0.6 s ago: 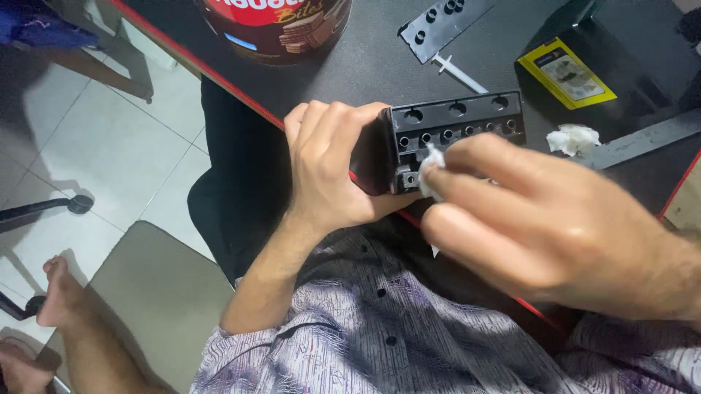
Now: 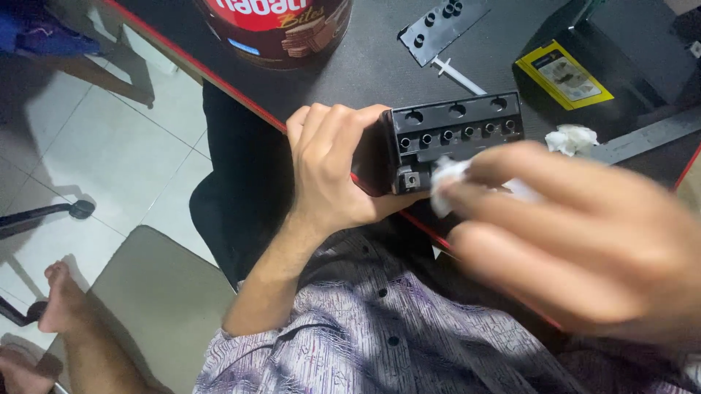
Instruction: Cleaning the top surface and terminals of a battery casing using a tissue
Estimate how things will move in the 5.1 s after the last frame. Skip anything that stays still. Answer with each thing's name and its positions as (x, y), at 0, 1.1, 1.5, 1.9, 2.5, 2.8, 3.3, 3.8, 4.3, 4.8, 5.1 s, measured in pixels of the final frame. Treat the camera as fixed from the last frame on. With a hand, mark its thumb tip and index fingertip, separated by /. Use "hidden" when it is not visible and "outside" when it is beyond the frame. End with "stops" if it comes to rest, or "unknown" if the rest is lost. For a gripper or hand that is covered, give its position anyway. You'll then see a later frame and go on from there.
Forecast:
black battery casing: (451, 138) (445, 133) (444, 130) (444, 130) (441, 130) (442, 132) (445, 133) (447, 134) (435, 131) (447, 135) (446, 137)
small white tissue wad: (446, 184) (530, 169) (528, 134) (534, 148) (512, 148) (512, 146) (493, 153) (481, 181) (456, 143) (473, 174) (532, 145)
left hand: (432, 188)/(387, 116) (428, 178)/(388, 86) (430, 178)/(389, 85) (432, 177)/(390, 86) (432, 177)/(391, 86) (432, 177)/(390, 88) stops
right hand: (472, 256)/(476, 240) (564, 177)/(563, 192) (567, 149)/(564, 168) (550, 162)/(562, 168) (520, 166)/(529, 137) (529, 147)/(532, 136) (519, 157)/(507, 151) (520, 218)/(488, 176) (473, 177)/(481, 149) (509, 209)/(501, 187) (580, 174)/(535, 154)

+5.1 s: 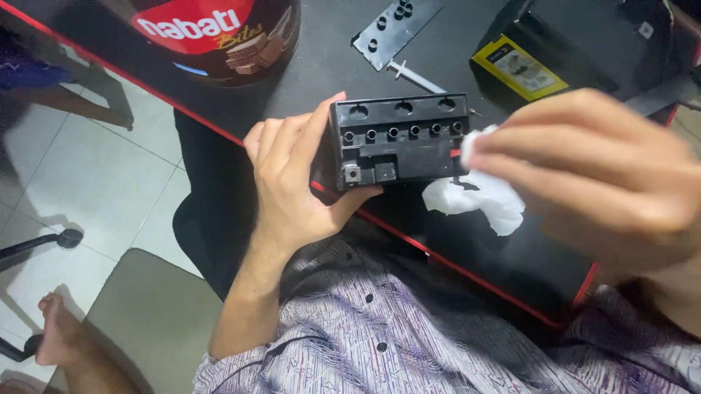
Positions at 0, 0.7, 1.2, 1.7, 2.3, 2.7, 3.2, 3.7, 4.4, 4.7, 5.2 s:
small white tissue wad: (472, 148) (469, 148) (472, 155) (474, 160) (426, 198) (519, 79) (423, 70) stops
large white tissue sheet: (480, 198) (480, 198) (480, 198) (480, 198) (480, 198) (480, 198) (480, 198) (577, 104) (469, 194) (587, 99) (474, 205)
left hand: (384, 186)/(336, 103) (384, 186)/(336, 100) (387, 183)/(338, 100) (387, 183)/(339, 98) (394, 191)/(335, 124) stops
right hand: (515, 175)/(475, 157) (510, 203)/(514, 186) (483, 158)/(523, 185) (487, 192)/(508, 206) (443, 249)/(462, 249) (528, 75)/(520, 76) (511, 216)/(510, 185) (567, 141)/(606, 129) (505, 198)/(461, 169) (612, 87)/(575, 97) (502, 238)/(446, 192)

